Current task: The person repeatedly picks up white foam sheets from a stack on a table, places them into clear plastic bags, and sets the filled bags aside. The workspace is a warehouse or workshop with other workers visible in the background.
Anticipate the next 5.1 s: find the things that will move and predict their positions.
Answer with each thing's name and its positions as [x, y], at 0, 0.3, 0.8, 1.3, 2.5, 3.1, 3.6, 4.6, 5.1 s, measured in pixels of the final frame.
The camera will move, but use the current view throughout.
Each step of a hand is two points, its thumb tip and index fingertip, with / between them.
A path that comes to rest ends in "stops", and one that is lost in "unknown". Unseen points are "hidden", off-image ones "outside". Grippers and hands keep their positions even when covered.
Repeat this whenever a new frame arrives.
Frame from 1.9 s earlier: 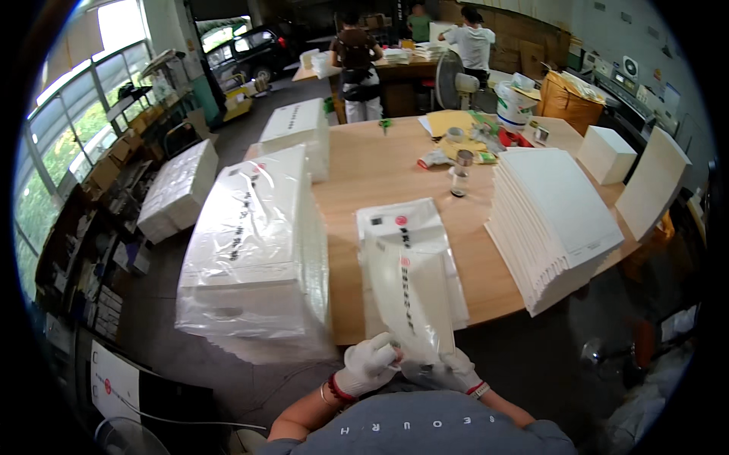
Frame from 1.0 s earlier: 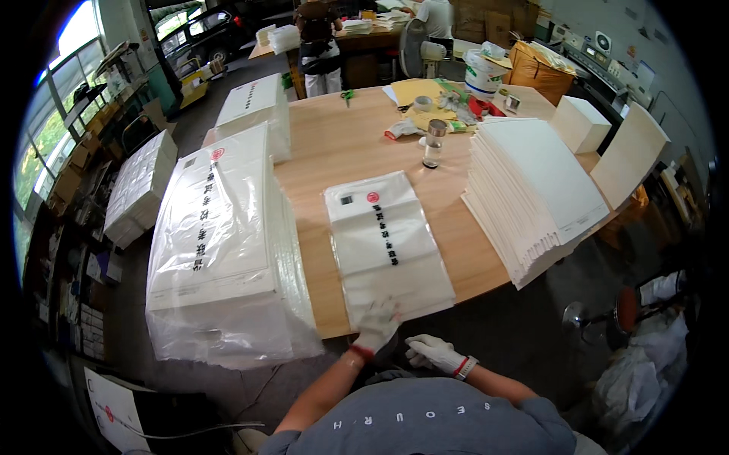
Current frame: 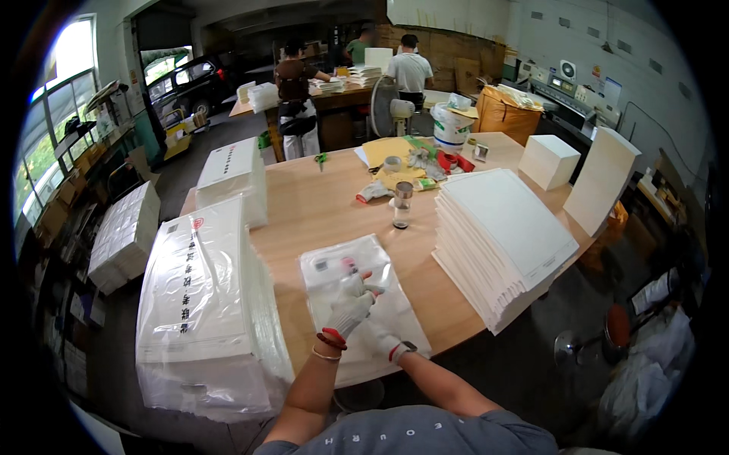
clear printed plastic bag: [359, 305] [363, 308] [358, 315] [358, 315] [367, 316] [379, 361] [371, 351] [188, 287] [188, 287]
white foam sheet: [508, 223] [508, 223] [512, 236] [483, 298] [379, 340] [379, 361] [371, 350] [188, 287] [188, 287]
clear printed plastic bag: hidden hidden hidden hidden hidden [337, 307] [337, 307] [337, 307] [356, 304]
left hand: [372, 290]/[371, 279] [375, 312]/[366, 293] [452, 340]/[459, 324] [447, 388]/[444, 348] [379, 340]/[382, 327] [353, 421]/[346, 420] [366, 405]/[367, 402] [355, 387]/[354, 382] [372, 336]/[368, 340]
right hand: [367, 337]/[361, 327] [473, 313]/[476, 298] [509, 297]/[508, 290] [476, 350]/[474, 337] [419, 319]/[426, 307] [433, 407]/[432, 389] [436, 390]/[431, 383] [386, 395]/[379, 392] [382, 342]/[376, 343]

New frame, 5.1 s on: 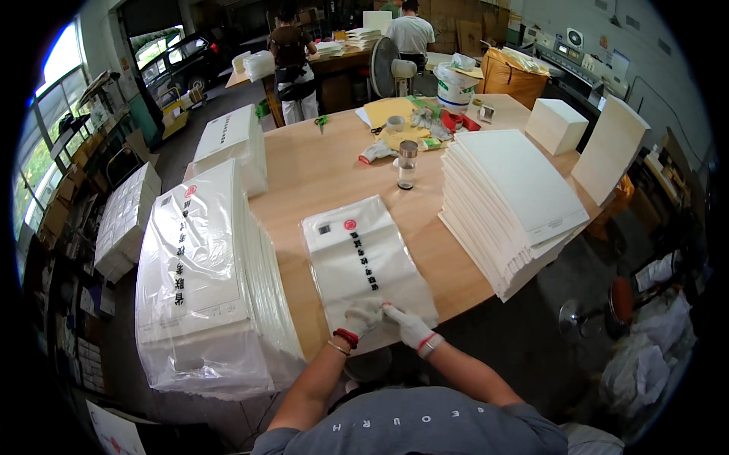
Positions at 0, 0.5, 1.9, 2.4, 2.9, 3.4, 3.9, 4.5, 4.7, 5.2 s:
clear printed plastic bag: [367, 271] [376, 264] [368, 281] [364, 273] [367, 278] [383, 325] [372, 326] [179, 262] [188, 260] [188, 260]
white foam sheet: [522, 182] [522, 182] [498, 268] [394, 298] [379, 306] [383, 325] [372, 326] [179, 262] [188, 260] [188, 260]
clear printed plastic bag: hidden hidden hidden hidden hidden [353, 245] [353, 245] [353, 245] [353, 245] [366, 272]
left hand: [382, 302]/[377, 306] [376, 254]/[375, 245] [460, 362]/[462, 322] [447, 322]/[448, 302] [340, 305]/[337, 300] [354, 390]/[348, 388] [363, 384]/[363, 382] [129, 356]/[135, 355] [211, 382]/[208, 370] [385, 302]/[378, 295]
right hand: [392, 309]/[386, 309] [370, 291]/[367, 285] [469, 329]/[475, 313] [434, 329]/[437, 317] [411, 283]/[416, 273] [437, 374]/[435, 351] [448, 353]/[442, 349] [261, 361]/[251, 361] [309, 371]/[298, 365] [432, 356]/[428, 353]

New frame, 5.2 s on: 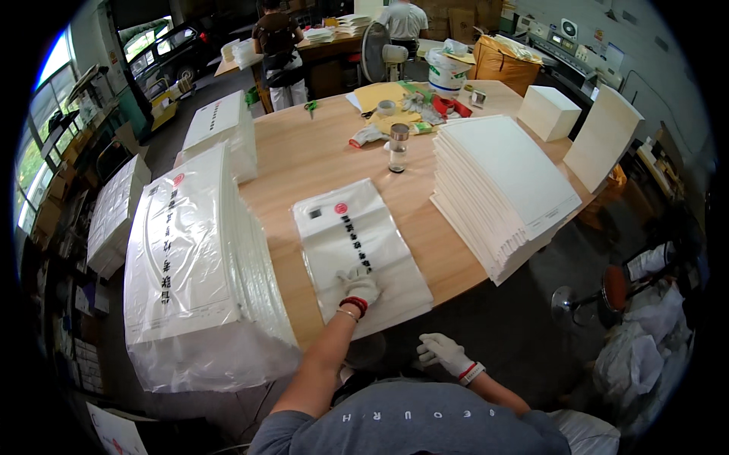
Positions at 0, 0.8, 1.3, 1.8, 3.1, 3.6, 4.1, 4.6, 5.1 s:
clear printed plastic bag: [360, 256] [360, 251] [361, 254] [366, 265] [360, 262] [371, 291] [373, 302] [252, 241] [182, 240]
white foam sheet: [509, 171] [509, 171] [509, 171] [522, 183] [374, 293] [377, 308] [372, 299] [251, 234] [182, 240]
left hand: [379, 286]/[372, 280] [363, 248]/[365, 247] [374, 253]/[366, 229] [466, 289]/[477, 280] [384, 298]/[388, 281] [334, 337]/[331, 334] [342, 378]/[343, 377] [218, 401]/[225, 384] [273, 370]/[268, 362]
right hand: [427, 342]/[422, 338] [379, 280]/[375, 265] [464, 272]/[462, 258] [527, 244]/[522, 237] [410, 268]/[421, 254] [421, 322]/[415, 311] [444, 365]/[441, 348] [346, 303]/[333, 298] [334, 352]/[326, 348]

